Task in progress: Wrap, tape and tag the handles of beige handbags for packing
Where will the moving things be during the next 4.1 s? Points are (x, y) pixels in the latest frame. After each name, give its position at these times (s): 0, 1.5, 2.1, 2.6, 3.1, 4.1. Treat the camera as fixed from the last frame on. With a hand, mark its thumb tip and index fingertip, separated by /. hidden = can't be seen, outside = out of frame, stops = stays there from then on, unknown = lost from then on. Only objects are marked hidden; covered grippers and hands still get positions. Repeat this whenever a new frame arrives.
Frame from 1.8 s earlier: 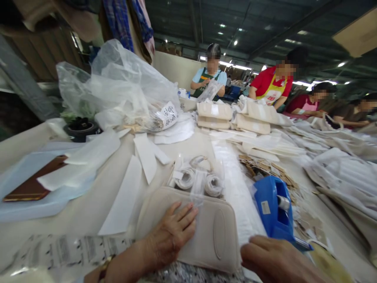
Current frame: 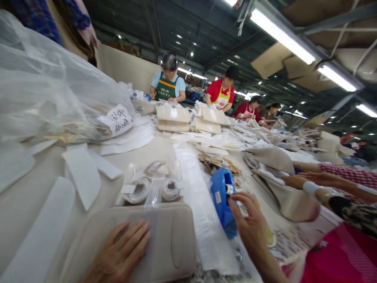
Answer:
beige handbag with wrapped handles: (137, 232) (137, 232) (137, 232) (137, 232) (139, 238) (136, 248)
piece of clear tape: hidden hidden (151, 212) (153, 201) (146, 210) (152, 217)
left hand: (136, 252)/(151, 238) (135, 252)/(150, 239) (140, 255)/(150, 238) (140, 254)/(149, 238) (111, 247)/(118, 236) (90, 273)/(96, 224)
right hand: (229, 202)/(229, 201) (194, 252)/(198, 266) (155, 208)/(157, 210) (157, 189)/(156, 191) (178, 246)/(173, 231) (182, 226)/(183, 207)

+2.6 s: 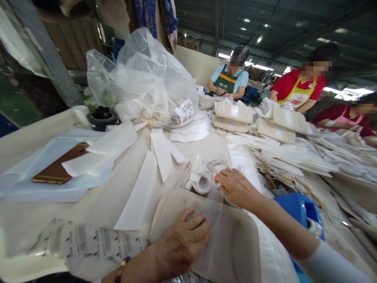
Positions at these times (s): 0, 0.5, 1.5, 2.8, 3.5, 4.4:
beige handbag with wrapped handles: (206, 226) (210, 233) (219, 248) (212, 277) (219, 258) (203, 249)
piece of clear tape: (215, 198) (215, 207) (232, 222) hidden hidden hidden
left hand: (204, 244)/(213, 234) (190, 227)/(196, 221) (192, 248)/(190, 205) outside (215, 254)/(206, 248) (199, 237)/(199, 237)
right hand: (221, 189)/(218, 190) (242, 260)/(239, 242) (260, 247)/(258, 225) (245, 245)/(233, 244) (248, 258)/(232, 218) (225, 262)/(208, 242)

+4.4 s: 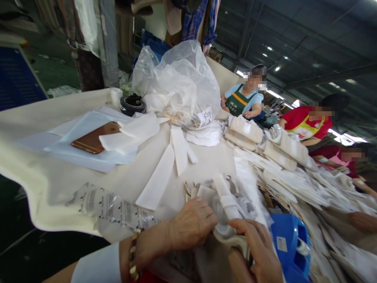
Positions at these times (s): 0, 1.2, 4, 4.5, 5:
beige handbag with wrapped handles: (221, 236) (232, 245) hidden (223, 200) (230, 200)
brown hang tag with string: hidden hidden hidden (316, 261) (367, 246)
left hand: (210, 228)/(210, 229) (200, 272)/(201, 228) unknown
right hand: (240, 248)/(229, 230) (271, 259)/(270, 249) (334, 281)/(325, 263) (315, 239)/(310, 242) outside

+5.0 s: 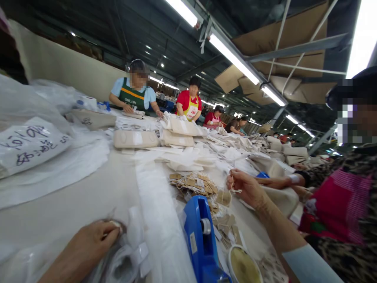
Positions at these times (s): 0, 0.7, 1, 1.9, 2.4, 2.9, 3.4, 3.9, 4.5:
beige handbag with wrapped handles: (104, 276) outside outside outside outside outside stops
brown hang tag with string: (224, 198) (130, 222) (126, 228) (144, 215) hidden hidden hidden (133, 210) (117, 202)
right hand: (231, 174)/(232, 176) (122, 205)/(133, 206) (121, 202)/(123, 200) (131, 201)/(129, 208) (125, 219)/(117, 227) (133, 203)/(127, 210) (139, 194)/(136, 198) (120, 202)/(123, 208) (108, 207)/(115, 216)

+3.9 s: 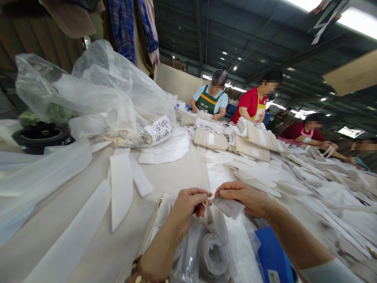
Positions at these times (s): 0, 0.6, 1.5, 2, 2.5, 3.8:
beige handbag with wrapped handles: (190, 258) (190, 258) (190, 258) (190, 258) (193, 253) outside
brown hang tag with string: (229, 207) (216, 192) (214, 199) (212, 194) (227, 176) hidden
left hand: (208, 198)/(211, 199) (211, 195)/(209, 182) (209, 196)/(211, 197) (207, 193)/(205, 194) (212, 208)/(217, 205) (206, 199)/(206, 199)
right hand: (219, 193)/(215, 198) (213, 193)/(212, 203) (202, 206)/(208, 202) (212, 206)/(210, 193) (222, 179)/(219, 183) (332, 257)/(323, 245)

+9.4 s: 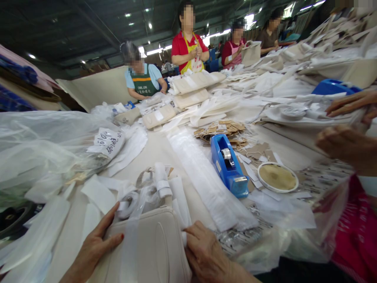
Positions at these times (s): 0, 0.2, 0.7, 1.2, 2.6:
beige handbag with wrapped handles: (146, 237) (149, 232) (150, 231) (154, 230) (160, 216)
white foam strip: (182, 208) (181, 199) (179, 193) (179, 190) hidden
right hand: (187, 244)/(183, 252) (185, 228)/(186, 236) (196, 234)/(187, 234) (192, 224)/(183, 228) (191, 203)/(193, 191)

